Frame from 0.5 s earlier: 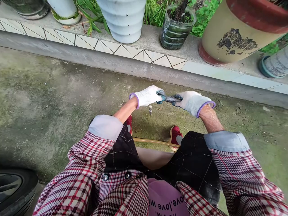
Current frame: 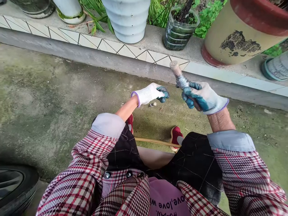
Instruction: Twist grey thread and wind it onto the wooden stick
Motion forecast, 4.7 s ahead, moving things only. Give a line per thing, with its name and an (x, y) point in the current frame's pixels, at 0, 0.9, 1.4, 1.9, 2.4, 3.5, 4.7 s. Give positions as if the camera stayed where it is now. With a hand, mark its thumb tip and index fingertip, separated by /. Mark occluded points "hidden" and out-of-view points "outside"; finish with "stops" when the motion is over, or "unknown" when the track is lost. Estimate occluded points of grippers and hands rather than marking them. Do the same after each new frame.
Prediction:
wooden stick wound with grey thread: (183, 83) (182, 82) (170, 107) (174, 96) (179, 88) (168, 108) (169, 105)
left hand: (166, 96)/(168, 97) (173, 95)/(171, 96) (164, 99)/(165, 100) (167, 100)/(167, 101) (168, 99)/(167, 100) (166, 102)/(168, 101) (169, 94)/(169, 93)
right hand: (179, 91)/(182, 93) (178, 88)/(182, 90) (173, 115)/(172, 113) (176, 102)/(177, 100) (175, 93)/(180, 96) (171, 112)/(173, 111) (172, 107)/(174, 106)

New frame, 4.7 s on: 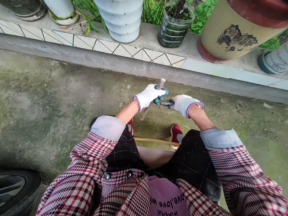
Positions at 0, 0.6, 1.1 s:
wooden stick wound with grey thread: (167, 103) (169, 87) (163, 108)
left hand: (167, 92)/(166, 92) (157, 80)/(157, 81) (165, 87)/(163, 88)
right hand: (170, 106)/(172, 105) (166, 94)/(167, 94) (168, 112)/(169, 111)

